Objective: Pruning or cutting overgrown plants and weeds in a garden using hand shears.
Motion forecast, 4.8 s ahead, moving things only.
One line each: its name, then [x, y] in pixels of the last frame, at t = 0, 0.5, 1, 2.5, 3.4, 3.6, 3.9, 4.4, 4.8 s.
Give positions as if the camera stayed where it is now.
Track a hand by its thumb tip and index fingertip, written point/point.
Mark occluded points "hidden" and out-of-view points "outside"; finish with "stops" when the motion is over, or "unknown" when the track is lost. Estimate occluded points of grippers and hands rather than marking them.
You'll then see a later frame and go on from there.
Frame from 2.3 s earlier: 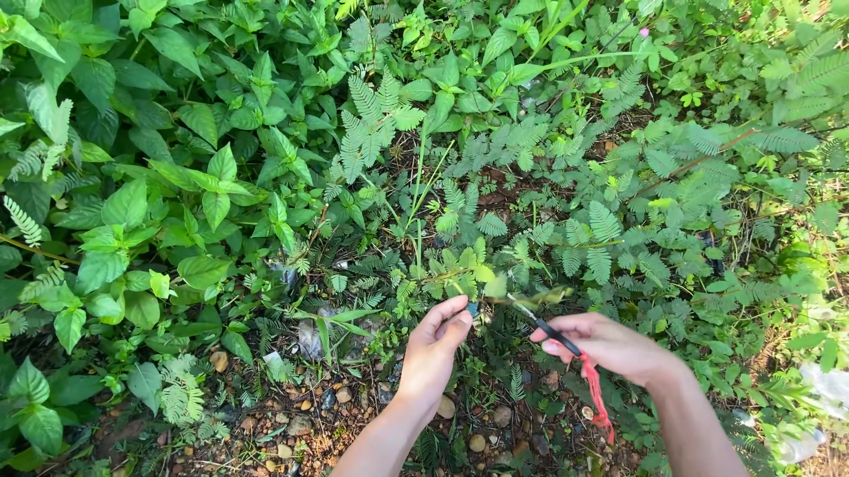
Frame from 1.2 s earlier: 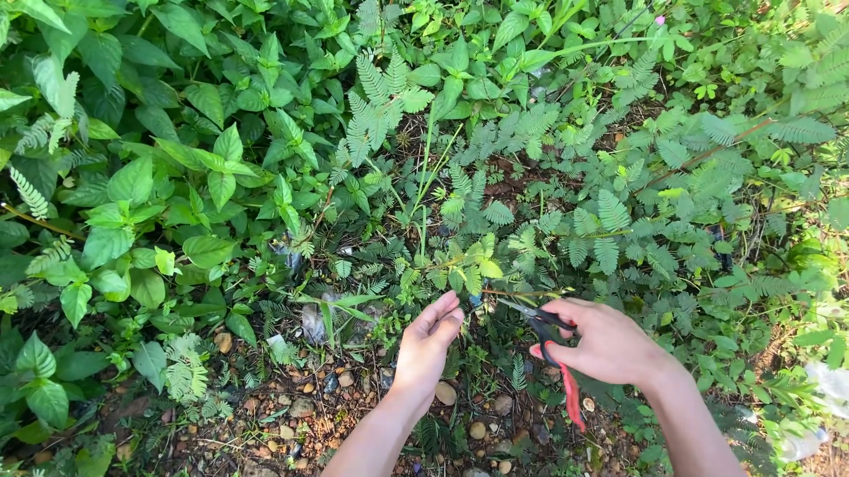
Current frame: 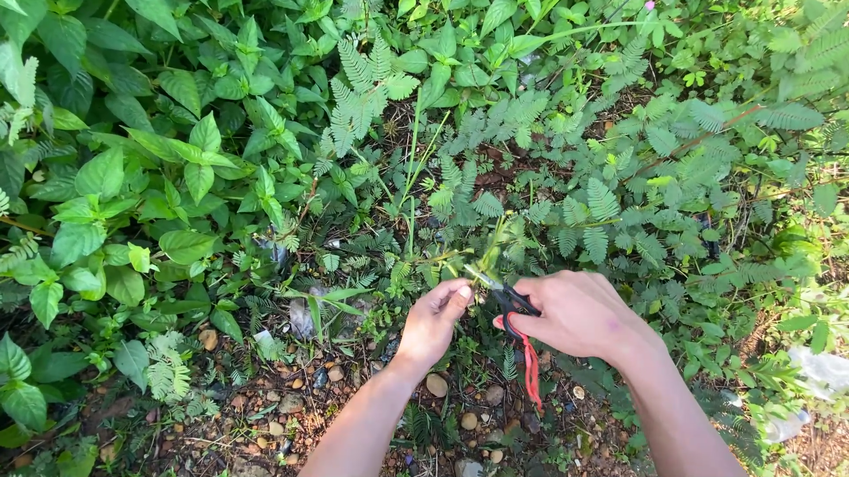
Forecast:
black scissors with red ribbon: [507, 299] [512, 295] [507, 319] [490, 267] [524, 324] [514, 333] [503, 336] [454, 331] [420, 297]
small leafy mimosa sprig: [464, 262] [450, 269] [452, 248] [452, 248] [452, 248] [452, 248] [451, 243] [390, 193] [386, 241]
left hand: [463, 290]/[470, 282] [468, 312]/[470, 306] [453, 299]/[450, 277] [459, 280]/[463, 281] [391, 263]/[396, 259] [395, 260]/[403, 255] [401, 264]/[402, 261] [393, 250]/[394, 255] [381, 292]/[386, 296]
right hand: [513, 314]/[532, 318] [507, 311]/[505, 328] [515, 345]/[514, 338] [490, 269]/[499, 289] [516, 337]/[521, 347] [509, 352]/[516, 359] [500, 358]/[510, 364] [445, 354]/[453, 356] [413, 326]/[416, 316]

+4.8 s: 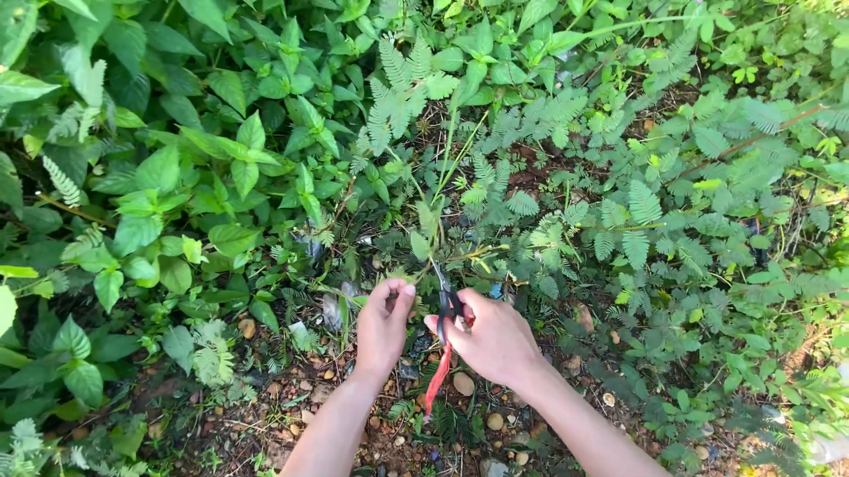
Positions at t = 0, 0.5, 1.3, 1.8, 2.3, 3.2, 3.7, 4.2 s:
black scissors with red ribbon: [448, 297] [439, 287] [462, 319] [463, 326] [459, 318] [445, 314] [443, 312] [438, 311]
small leafy mimosa sprig: [422, 244] [394, 287] [415, 289] [419, 285] [404, 289] [372, 289] [376, 281] [374, 291]
left hand: [408, 289]/[412, 294] [403, 310]/[408, 304] [399, 317]/[407, 310] [399, 315]/[407, 305] [399, 311]/[408, 307] [402, 304]/[407, 293] [403, 298]/[397, 283] [386, 290]/[387, 275]
right hand: [441, 326]/[444, 316] [434, 316]/[462, 303] [450, 342]/[482, 347] [450, 348]/[481, 349] [448, 342]/[485, 346] [435, 339]/[469, 345] [435, 334]/[463, 344] [426, 331]/[459, 340]

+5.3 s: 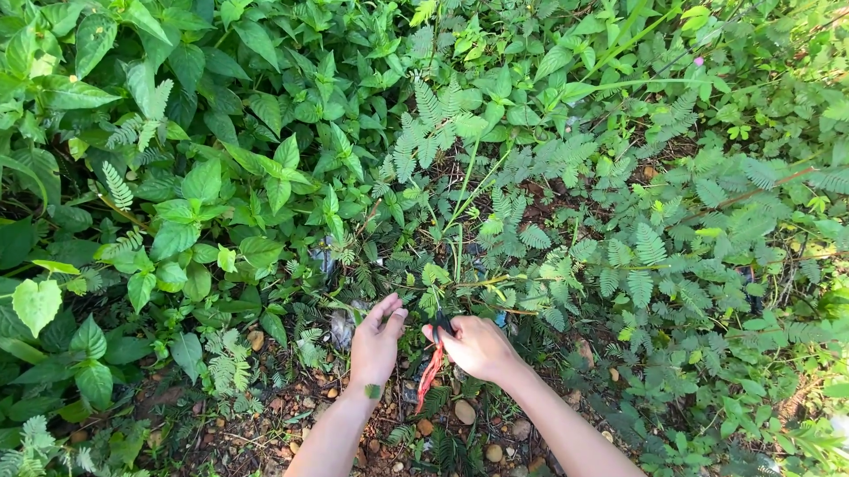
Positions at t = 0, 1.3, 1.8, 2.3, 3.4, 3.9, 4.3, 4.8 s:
black scissors with red ribbon: [440, 323] [438, 333] [425, 330] [446, 346] [554, 332] [552, 323] [549, 323] [541, 315]
left hand: [404, 312]/[397, 292] [412, 313]/[411, 302] [409, 310]/[409, 300] [401, 315]/[390, 293] [495, 314]/[498, 294] [491, 315]/[495, 300] [494, 315]/[491, 294] [488, 315]/[487, 300]
right hand: [426, 327]/[451, 352] [428, 347]/[455, 364] [411, 345]/[440, 361] [438, 361]/[449, 374] [543, 337]/[547, 350] [546, 337]/[547, 342] [553, 333]/[562, 342] [538, 329]/[574, 336]

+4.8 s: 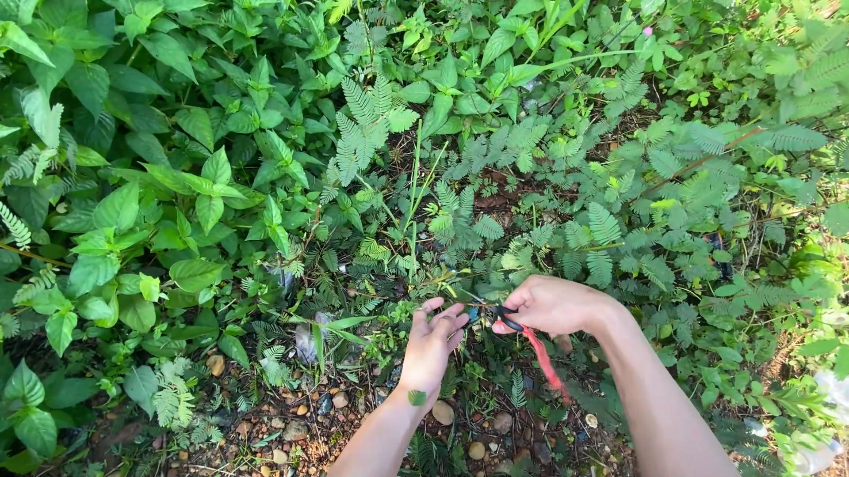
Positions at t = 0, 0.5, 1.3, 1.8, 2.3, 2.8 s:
black scissors with red ribbon: [496, 313] [494, 327] [476, 341] [488, 307] [510, 265] [534, 249]
left hand: [447, 317]/[447, 302] [462, 329]/[469, 314] [450, 336]/[459, 337] [438, 329]/[448, 316] [409, 230]/[408, 225] [468, 205]/[448, 195]
right hand: [495, 328]/[529, 331] [482, 333]/[491, 357] [460, 345]/[475, 364] [484, 309]/[466, 329] [504, 275]/[494, 298] [522, 258]/[513, 268]

